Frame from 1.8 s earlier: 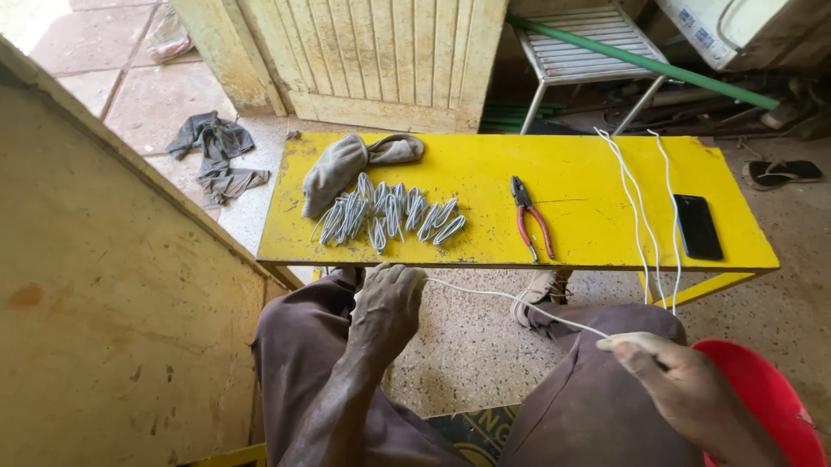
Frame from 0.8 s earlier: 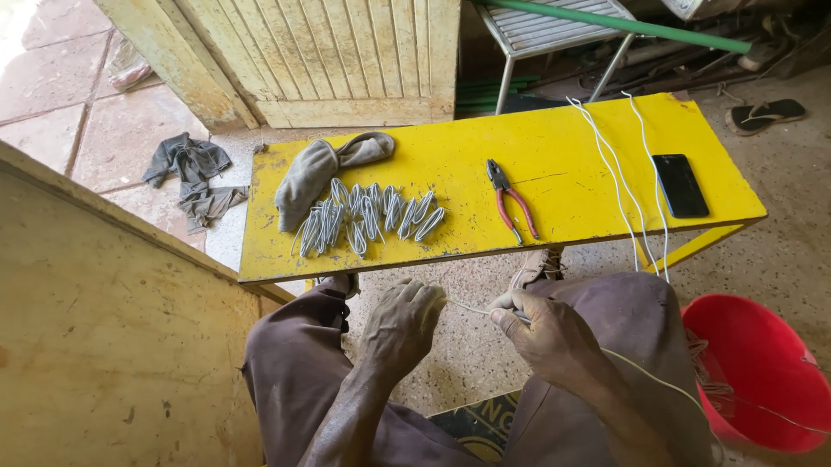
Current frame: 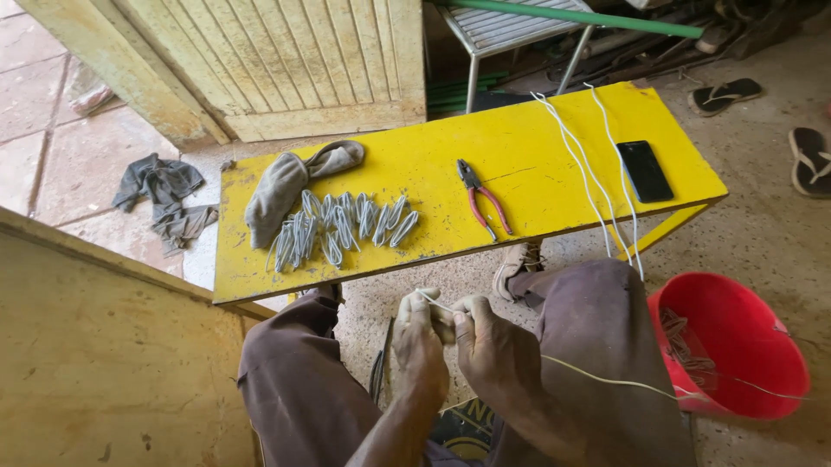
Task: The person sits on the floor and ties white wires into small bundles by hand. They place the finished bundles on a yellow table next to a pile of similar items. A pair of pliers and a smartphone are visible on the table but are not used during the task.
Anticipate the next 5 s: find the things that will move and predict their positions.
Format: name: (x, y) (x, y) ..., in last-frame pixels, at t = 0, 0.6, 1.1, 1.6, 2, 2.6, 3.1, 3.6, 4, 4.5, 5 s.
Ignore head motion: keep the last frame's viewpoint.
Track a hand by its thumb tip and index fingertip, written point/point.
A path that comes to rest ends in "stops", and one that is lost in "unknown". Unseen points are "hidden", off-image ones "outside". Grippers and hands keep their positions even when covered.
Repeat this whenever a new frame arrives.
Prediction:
white wire (wound into a bundle): (571, 367) (564, 377) (595, 364) (650, 326) (636, 310) (577, 369) (567, 394) (618, 355) (492, 297) (445, 295) (444, 301)
left hand: (415, 299)/(439, 295) (422, 302)/(448, 295) (413, 294)/(437, 290) (439, 326)/(447, 317) (436, 325)/(442, 337) (393, 297)/(413, 288) (388, 292)/(415, 291) (476, 349)/(476, 343) (448, 323)/(451, 332) (410, 288)/(429, 284) (415, 307)/(460, 285)
right hand: (461, 318)/(463, 315) (465, 335)/(467, 323) (477, 329)/(486, 332) (527, 317)/(526, 319) (505, 304)/(509, 304) (470, 325)/(482, 323) (464, 347)/(473, 346) (509, 343)/(525, 358) (535, 292)/(553, 305) (495, 337)/(505, 348) (489, 370)/(506, 391)

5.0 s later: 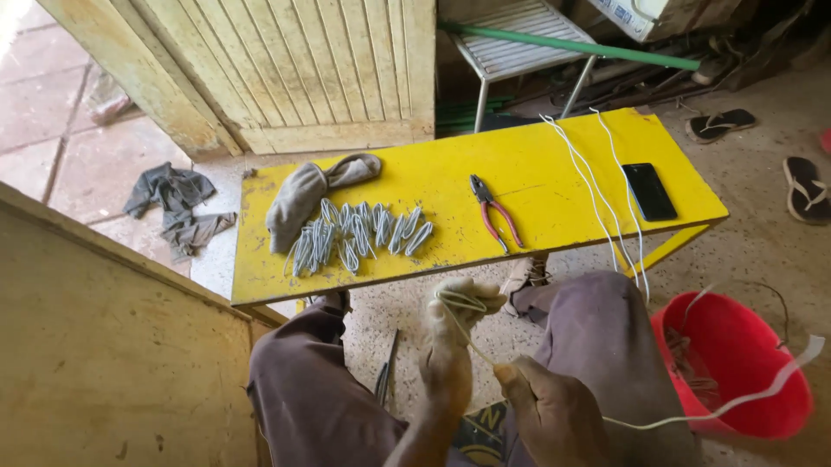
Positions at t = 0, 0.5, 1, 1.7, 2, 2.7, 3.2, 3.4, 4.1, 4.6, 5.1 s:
white wire (wound into a bundle): (461, 305) (469, 325) (432, 320) (479, 313) (461, 300) (458, 327) (443, 345) (443, 342) (472, 342) (467, 324) (470, 321)
left hand: (436, 307)/(478, 288) (447, 306)/(482, 301) (403, 293)/(429, 295) (467, 329)/(465, 345) (441, 306)/(453, 319) (430, 307)/(454, 309) (411, 309)/(438, 312) (415, 306)/(442, 314) (479, 350)/(471, 356) (473, 334)/(478, 342) (461, 327)/(473, 342)
right hand: (502, 373)/(518, 395) (495, 370)/(512, 392) (511, 390)/(516, 377) (540, 302)/(543, 292) (537, 314)/(527, 287) (500, 375)/(487, 326) (489, 412)/(487, 391) (484, 420)/(475, 391) (529, 354)/(517, 334) (549, 332)/(549, 337) (552, 323)/(548, 320)

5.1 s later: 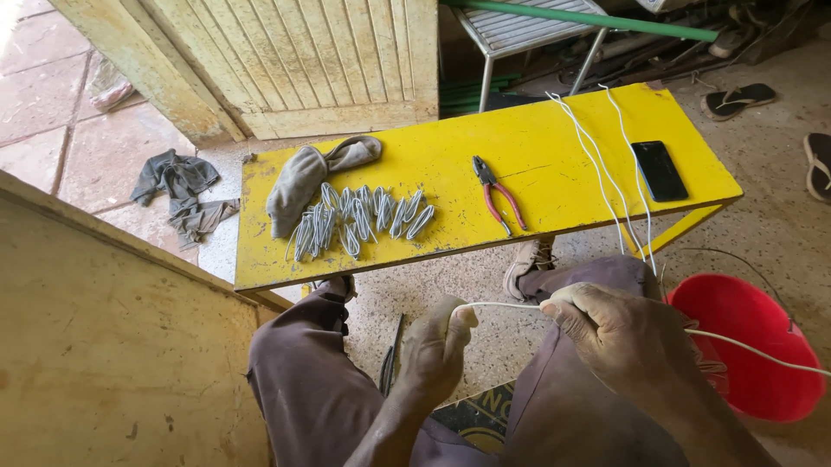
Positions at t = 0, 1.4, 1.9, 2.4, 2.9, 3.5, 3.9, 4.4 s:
white wire (wound into a bundle): (470, 306) (452, 337) (451, 332) (489, 345) (467, 309) (398, 301) (398, 319) (415, 330)
left hand: (460, 313)/(474, 327) (420, 300)/(459, 325) (408, 290)/(445, 320) (493, 354)/(494, 326) (474, 322)/(471, 329) (365, 287)/(393, 278) (365, 290)/(385, 293) (375, 288)/(398, 301)
right hand: (553, 308)/(550, 304) (481, 380)/(488, 385) (477, 362)/(488, 362) (509, 346)/(527, 361) (519, 289)/(542, 303) (469, 326)/(495, 366) (458, 350)/(484, 383) (461, 355)/(495, 394)

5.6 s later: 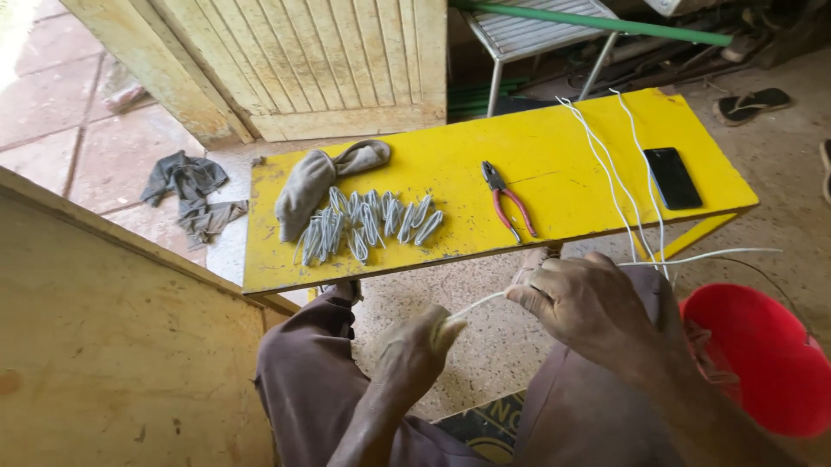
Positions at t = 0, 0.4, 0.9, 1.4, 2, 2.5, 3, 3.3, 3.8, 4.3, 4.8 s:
white wire (wound into a bundle): (454, 317) (392, 291) (389, 317) (392, 307) (378, 328) (379, 315) (429, 324) (411, 300) (391, 317) (385, 315) (443, 319)
left hand: (459, 323)/(446, 333) (362, 278)/(392, 292) (356, 272)/(397, 293) (351, 276)/(377, 299) (332, 284)/(365, 298) (343, 275)/(368, 274) (422, 297)/(432, 344) (401, 275)/(393, 304) (354, 271)/(375, 283) (342, 284)/(376, 279) (438, 314)/(412, 343)
right hand: (510, 295)/(536, 302) (440, 321)/(435, 284) (463, 327)/(446, 296) (453, 360)/(420, 303) (430, 388)/(403, 346) (474, 339)/(474, 339) (489, 313)/(505, 315) (473, 304)/(472, 315) (422, 360)/(438, 397) (430, 351)/(450, 382) (457, 328)/(501, 343)

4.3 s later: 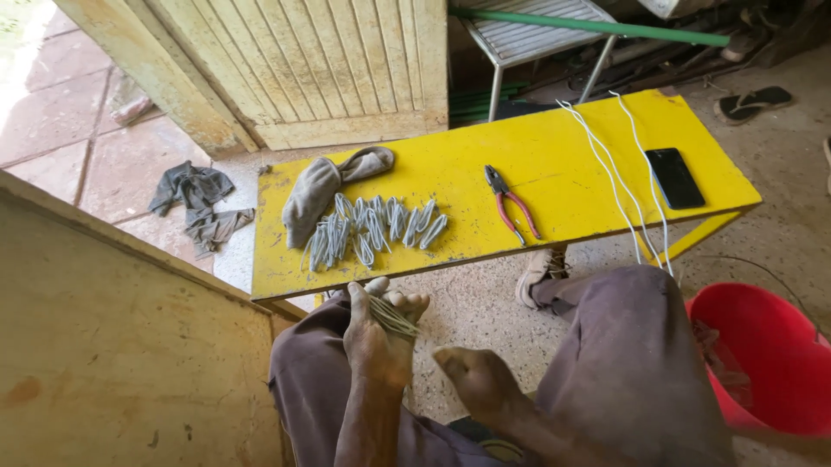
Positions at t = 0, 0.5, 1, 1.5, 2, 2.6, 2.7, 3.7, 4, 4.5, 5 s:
white wire (wound into a bundle): (393, 317) (451, 319) (433, 314) (430, 323) (445, 320) (467, 323) (468, 321) (428, 340) (420, 344) (413, 346) (414, 355)
left hand: (351, 287)/(384, 281) (445, 314)/(421, 343) (445, 324)/(447, 322) (402, 287)/(425, 295) (428, 296)/(436, 285) (470, 327)/(463, 341) (467, 325)/(456, 346) (414, 294)/(442, 324) (403, 291)/(410, 319) (391, 294)/(400, 305) (375, 291)/(395, 331)
right hand: (438, 352)/(459, 382) (464, 329)/(508, 343) (490, 302)/(523, 329) (453, 336)/(450, 368) (468, 319)/(496, 352) (472, 317)/(516, 325) (476, 313)/(517, 324) (488, 302)/(488, 334) (475, 314)/(482, 344) (449, 356)/(451, 397) (436, 371)/(433, 418)

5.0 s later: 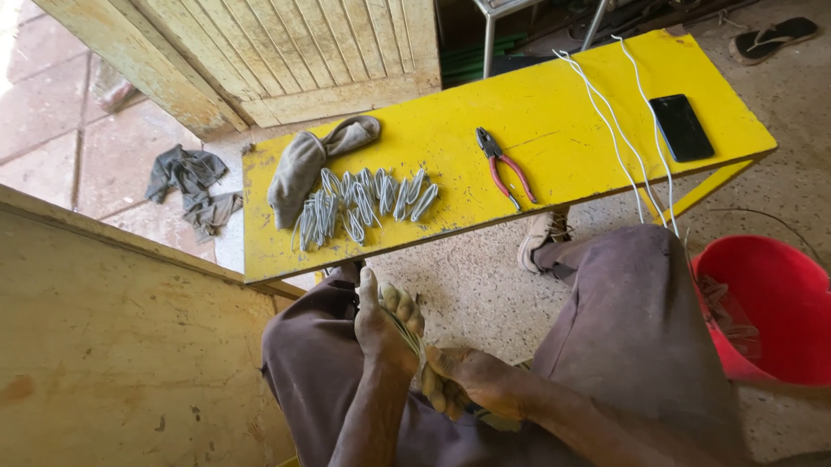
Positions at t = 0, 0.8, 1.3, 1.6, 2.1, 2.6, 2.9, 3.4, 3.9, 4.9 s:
white wire (wound into a bundle): (405, 333) (408, 330) (418, 277) (460, 208) (444, 205) stops
long white wire: (639, 157) (639, 157) (639, 157) (639, 157) (639, 157) (634, 153) (632, 155) (629, 141) (709, 105) (510, 245)
left hand: (363, 271)/(385, 310) (364, 273)/(388, 303) (382, 273)/(401, 265) (407, 265)/(418, 265) (425, 274)/(435, 276) (439, 277)/(450, 286) (438, 278)/(449, 285) (441, 278)/(450, 290) (439, 283)/(446, 294) (395, 261)/(394, 261)
right hand: (428, 348)/(427, 394) (425, 351)/(435, 362) (448, 301)/(448, 316) (463, 225)/(471, 243) (527, 171)/(521, 187) (634, 156)/(637, 155) (634, 157)/(637, 161) (633, 150)/(633, 142) (723, 118)/(721, 103) (622, 265)/(611, 261)

